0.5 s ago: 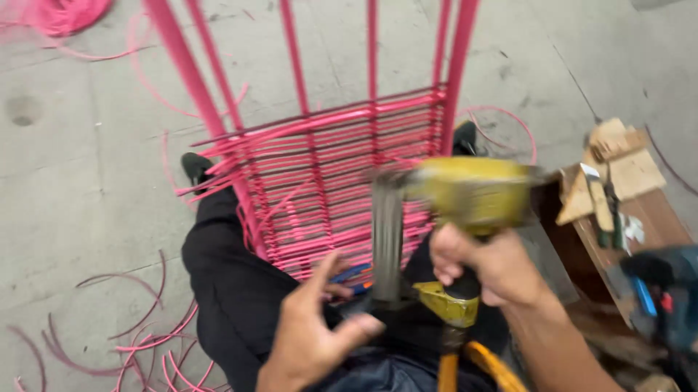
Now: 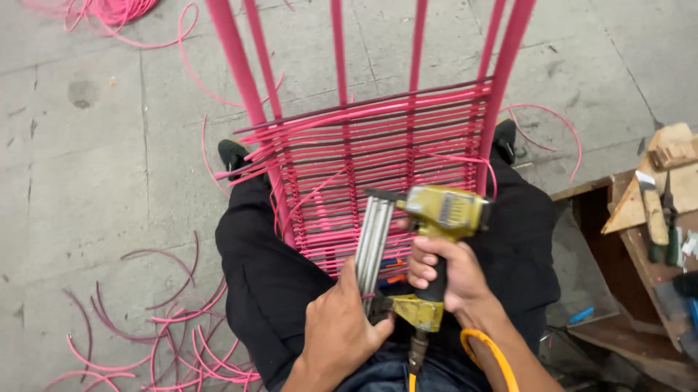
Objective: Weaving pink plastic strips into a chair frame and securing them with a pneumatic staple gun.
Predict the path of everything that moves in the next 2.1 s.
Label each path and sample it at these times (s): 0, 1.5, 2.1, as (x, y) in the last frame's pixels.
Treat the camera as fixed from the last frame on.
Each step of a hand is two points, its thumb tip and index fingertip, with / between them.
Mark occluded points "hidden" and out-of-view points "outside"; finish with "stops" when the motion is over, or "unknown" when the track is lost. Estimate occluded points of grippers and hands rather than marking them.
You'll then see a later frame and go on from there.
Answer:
yellow pneumatic staple gun: (438, 223) (424, 200) (401, 204)
left hand: (393, 319)/(354, 253) (372, 266)/(367, 266) (361, 268)/(352, 265)
right hand: (424, 238)/(406, 228) (428, 226)/(416, 227) (666, 254)/(671, 239)

